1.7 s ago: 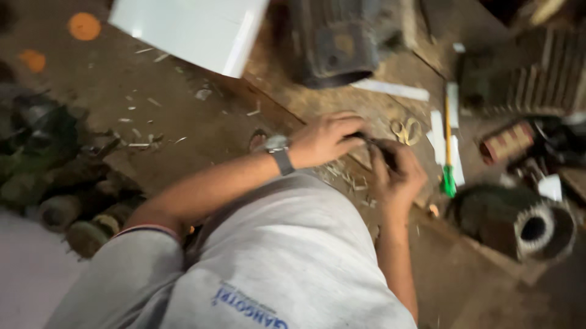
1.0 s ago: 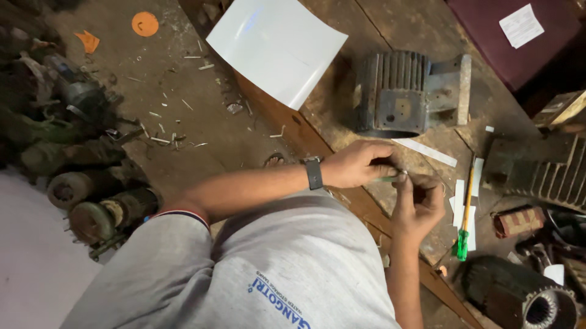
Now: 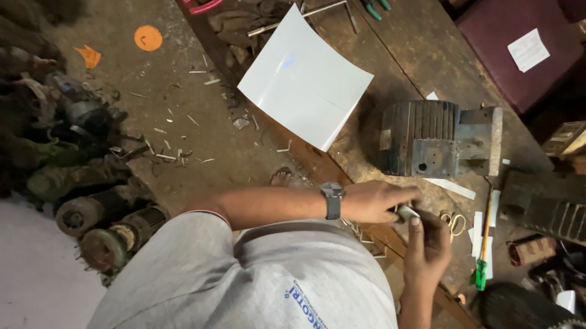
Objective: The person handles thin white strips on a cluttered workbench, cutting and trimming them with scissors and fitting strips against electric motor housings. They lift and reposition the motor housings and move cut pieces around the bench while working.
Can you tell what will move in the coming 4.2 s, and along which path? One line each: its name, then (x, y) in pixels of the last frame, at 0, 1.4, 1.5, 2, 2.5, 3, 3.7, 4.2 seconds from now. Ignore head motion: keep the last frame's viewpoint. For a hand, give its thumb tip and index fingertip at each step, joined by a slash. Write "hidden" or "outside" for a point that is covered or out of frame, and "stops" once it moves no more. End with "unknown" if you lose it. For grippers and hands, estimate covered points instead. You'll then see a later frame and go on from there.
gold-handled scissors: (450, 232) (450, 232) (450, 232) (450, 232) (450, 232) (450, 232) (439, 244) (425, 230)
short white insulation strip: (408, 212) (406, 199) (400, 192) (381, 198) (396, 226) (407, 242) (410, 204) (410, 204)
left hand: (401, 216)/(417, 200) (403, 200)/(420, 188) (398, 194)/(413, 185) (401, 187)/(403, 175) (408, 211)/(408, 198) (409, 240)/(411, 235) (405, 230)/(411, 225) (404, 229)/(416, 223)
right hand: (414, 221)/(421, 215) (419, 219)/(430, 208) (445, 237)/(451, 226) (453, 233)/(455, 231) (419, 214)/(425, 211) (410, 251)/(414, 251) (432, 237)/(444, 235) (419, 228)/(426, 224)

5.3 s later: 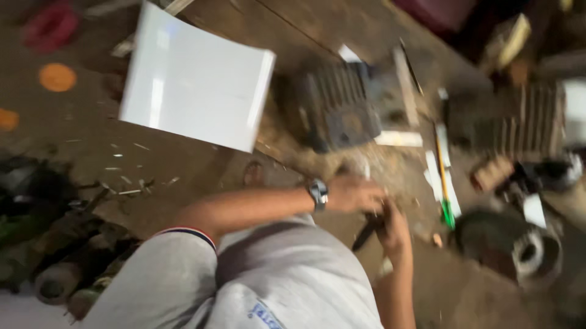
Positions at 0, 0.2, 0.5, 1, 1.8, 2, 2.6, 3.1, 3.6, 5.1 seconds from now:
gold-handled scissors: (371, 227) (395, 203) (425, 216) (375, 193) (400, 190) (386, 191) (380, 186) (394, 176) (400, 190) (400, 190)
short white insulation strip: (361, 170) (382, 183) (394, 190) (346, 175) (349, 163) (351, 175) (354, 172) (350, 163) (365, 185) hidden
left hand: (378, 208)/(380, 201) (364, 221)/(374, 211) (269, 153)/(267, 126) (337, 182)/(339, 170) (379, 190)/(379, 185) (366, 196)/(370, 189) (358, 198)/(368, 186) (371, 192)/(375, 188) (356, 175)/(360, 167) (269, 162)/(267, 160)
right hand: (385, 194)/(378, 194) (387, 188)/(389, 184) (395, 196)/(401, 189) (352, 181)/(356, 174) (393, 187)/(404, 179) (381, 187)/(389, 184) (374, 187)/(380, 179) (388, 174)/(396, 169) (359, 192)/(372, 179) (326, 146)/(338, 142)

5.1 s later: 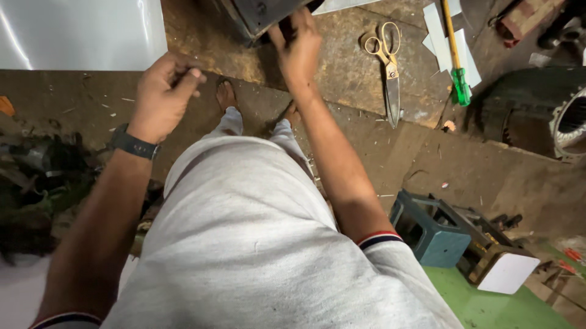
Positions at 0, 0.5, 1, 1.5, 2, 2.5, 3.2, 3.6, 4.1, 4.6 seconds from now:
finned grey motor housing: (266, 15) (268, 7) outside outside outside outside outside outside outside outside
right hand: (274, 30)/(290, 18) (273, 28)/(285, 17) (324, 5)/outside outside outside outside outside outside outside outside

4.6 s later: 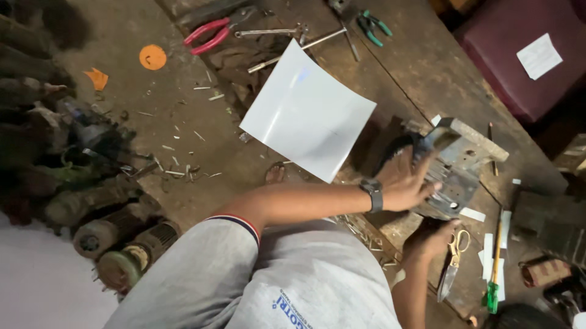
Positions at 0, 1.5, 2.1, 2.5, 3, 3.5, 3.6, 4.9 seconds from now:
short white insulation strip: hidden (498, 281) (516, 247) (454, 244) (414, 235) (416, 235) (424, 230) (408, 238)
left hand: (439, 184)/(434, 148) (388, 205)/(384, 181) (434, 249)/(438, 224) (447, 245)/(456, 222) (408, 231)/(416, 226) (415, 232)/(425, 224) (420, 237)/(428, 224) (403, 235)/(410, 228)
right hand: (460, 221)/(453, 202) (481, 250)/(492, 249) (497, 251)/(498, 252) (460, 255)/(468, 249) (416, 245)/(422, 243) (425, 237)/(431, 239) (427, 240)/(431, 240) (411, 248)/(416, 244)

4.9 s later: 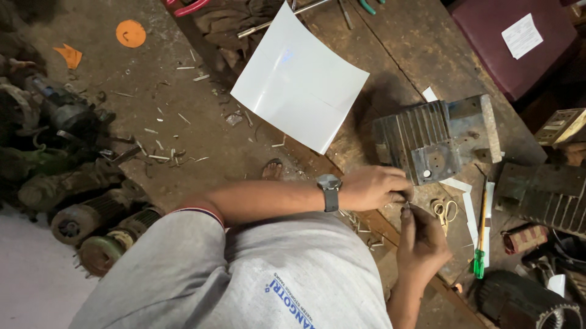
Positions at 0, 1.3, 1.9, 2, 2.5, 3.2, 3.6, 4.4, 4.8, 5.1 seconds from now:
gold-handled scissors: (444, 222) (444, 222) (444, 225) (442, 221) (431, 215) (424, 217) (437, 235) (450, 230) (424, 220) (414, 228)
short white insulation strip: (406, 204) (426, 227) (406, 193) (409, 194) (412, 196) (412, 195) (428, 206) (413, 193) (412, 202) (410, 202)
left hand: (400, 201)/(407, 194) (427, 229)/(427, 221) (414, 219)/(413, 216) (411, 220)/(412, 216) (404, 221)/(418, 213) (413, 218)/(415, 216) (428, 232)/(439, 235) (431, 218)/(431, 214) (406, 227)/(418, 220) (402, 225)/(409, 222)
right hand: (409, 213)/(414, 209) (429, 241)/(432, 238) (431, 225)/(450, 220) (434, 222)/(444, 217) (424, 213)/(430, 211) (427, 220)/(431, 210) (433, 224)/(429, 224) (444, 226)/(449, 227) (421, 221)/(430, 216) (421, 230)/(422, 223)

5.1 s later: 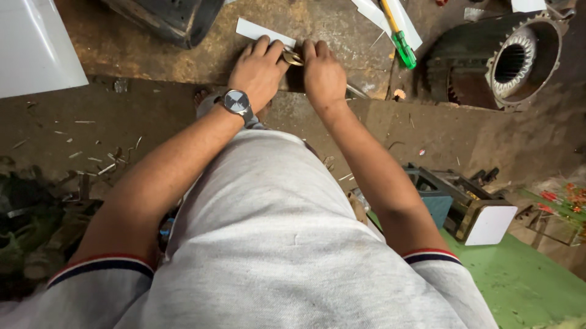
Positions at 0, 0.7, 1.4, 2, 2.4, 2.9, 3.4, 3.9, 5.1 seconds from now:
finned grey motor housing: (169, 16) (169, 16) (169, 16) (169, 16) (169, 16) (169, 16) (175, 3) outside outside
gold-handled scissors: (300, 61) (341, 48) (341, 48) (341, 48) (341, 48) (341, 48) (341, 48) hidden hidden
short white insulation strip: (266, 34) (298, 49) (205, 17) (202, 16) (203, 17) (204, 17) hidden hidden hidden
left hand: (278, 71)/(286, 60) (277, 40)/(282, 26) (133, 59)/(111, 38) (125, 71)/(103, 50) (126, 66)/(106, 46) (88, 8)/outside outside (173, 35)/(177, 36) (177, 11)/(180, 11)
right hand: (310, 56)/(308, 45) (297, 62)/(311, 31) (201, 18)/(205, 6) (205, 25)/(217, 6) (202, 26)/(211, 16) (205, 30)/(213, 18) outside outside outside

